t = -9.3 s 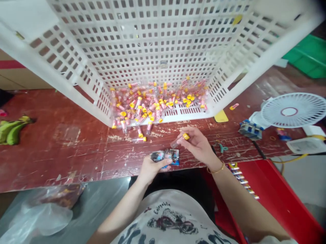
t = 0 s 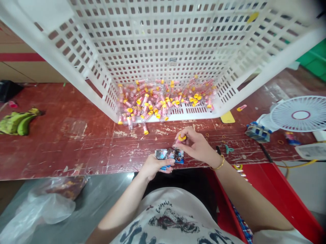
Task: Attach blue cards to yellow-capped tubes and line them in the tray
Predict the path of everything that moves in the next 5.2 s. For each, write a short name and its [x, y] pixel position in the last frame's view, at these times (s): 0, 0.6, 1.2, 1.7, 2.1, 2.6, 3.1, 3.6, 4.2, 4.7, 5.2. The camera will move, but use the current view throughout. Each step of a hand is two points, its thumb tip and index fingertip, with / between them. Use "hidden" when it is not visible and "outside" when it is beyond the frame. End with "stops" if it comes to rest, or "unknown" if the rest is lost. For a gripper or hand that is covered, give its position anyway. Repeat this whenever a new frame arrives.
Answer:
stack of blue cards: [163, 157] [165, 155] [170, 153] [179, 158] [187, 159] [182, 162] [143, 158] [162, 155] [156, 153] [161, 148] [166, 150]
yellow-capped pink tube: [179, 141] [173, 154] [180, 156] [251, 174] [269, 216] hidden hidden hidden hidden hidden hidden
yellow-capped pink tube: [145, 129] [145, 129] [145, 129] [145, 129] [145, 129] [145, 129] [160, 133] [183, 139] [173, 138] [169, 152] [178, 150]
left hand: [175, 161]/[172, 159] [176, 147]/[180, 151] [183, 155]/[183, 153] [188, 156]/[187, 155] [196, 159]/[191, 157] [190, 160]/[186, 160] [151, 154]/[151, 153] [172, 155]/[172, 155] [169, 155]/[165, 153] [172, 146]/[174, 146] [178, 152]/[179, 152]
right hand: [175, 147]/[182, 140] [173, 159]/[176, 147] [175, 169]/[181, 148] [240, 179]/[258, 174] [270, 207]/[274, 211] unknown

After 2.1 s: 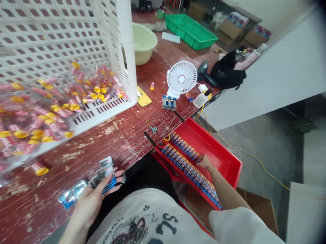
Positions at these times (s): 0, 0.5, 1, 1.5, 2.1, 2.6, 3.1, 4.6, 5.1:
stack of blue cards: [104, 180] [94, 191] [13, 243] [56, 206] [41, 213] [46, 201] [55, 197] [108, 176] [86, 189]
yellow-capped pink tube: [40, 169] [40, 169] [56, 167] [78, 165] [48, 180] [68, 194] [83, 180] [201, 160] [199, 169]
left hand: [113, 173]/[116, 169] [99, 184]/[105, 180] [19, 229]/[40, 214] [67, 199]/[79, 191] [59, 204]/[65, 198] [56, 189]/[75, 180] [71, 190]/[82, 183] [116, 170]/[118, 163] [91, 181]/[99, 176]

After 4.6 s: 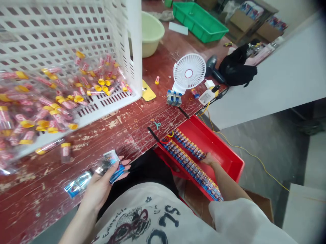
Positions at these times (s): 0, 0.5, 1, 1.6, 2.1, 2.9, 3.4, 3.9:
stack of blue cards: [112, 168] [91, 180] [34, 209] [55, 199] [59, 186] [90, 181] [112, 174] [114, 172]
yellow-capped pink tube: [202, 157] [202, 166] hidden hidden hidden hidden hidden hidden
yellow-capped pink tube: [66, 151] [66, 151] [60, 154] [52, 172] [82, 173] [122, 154] [211, 161] [208, 163]
left hand: [120, 163]/[122, 157] [96, 172]/[103, 168] [39, 201]/[52, 194] [71, 194]/[75, 187] [66, 174]/[86, 169] [92, 172]/[105, 165] [121, 169]/[123, 163] [119, 170]/[121, 169]
right hand: [200, 157]/[204, 154] [191, 148]/[192, 139] [45, 164]/[47, 156] [30, 185]/[37, 174] [78, 195]/[72, 167] [117, 170]/[120, 147] [209, 155]/[211, 155] [205, 156]/[214, 155]

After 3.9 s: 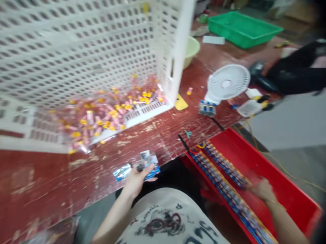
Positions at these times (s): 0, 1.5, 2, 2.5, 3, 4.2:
stack of blue cards: [148, 167] [117, 167] [112, 172] [117, 166] [117, 168] [122, 170]
yellow-capped pink tube: hidden [132, 138] [110, 155] [123, 164] [131, 159] [132, 159]
left hand: [153, 166]/[153, 166] [121, 162]/[126, 161] [123, 169]/[124, 168] [123, 156]/[130, 155] [127, 164]/[132, 161] [129, 163]/[135, 163]
right hand: [242, 176]/[255, 176] [130, 139]/[134, 133] [113, 159]/[113, 152] [119, 185]/[121, 156] [127, 174]/[131, 153] [133, 156]/[138, 153]

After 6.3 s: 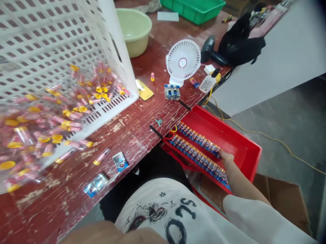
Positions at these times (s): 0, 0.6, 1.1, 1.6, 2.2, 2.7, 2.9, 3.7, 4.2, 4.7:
stack of blue cards: hidden hidden [40, 232] [89, 188] [88, 193] [86, 187] [89, 187] [134, 192] [147, 176] [122, 180]
yellow-capped pink tube: [85, 143] [85, 143] [85, 143] [105, 153] [97, 161] [111, 170] [115, 168] [175, 141] [227, 160] hidden

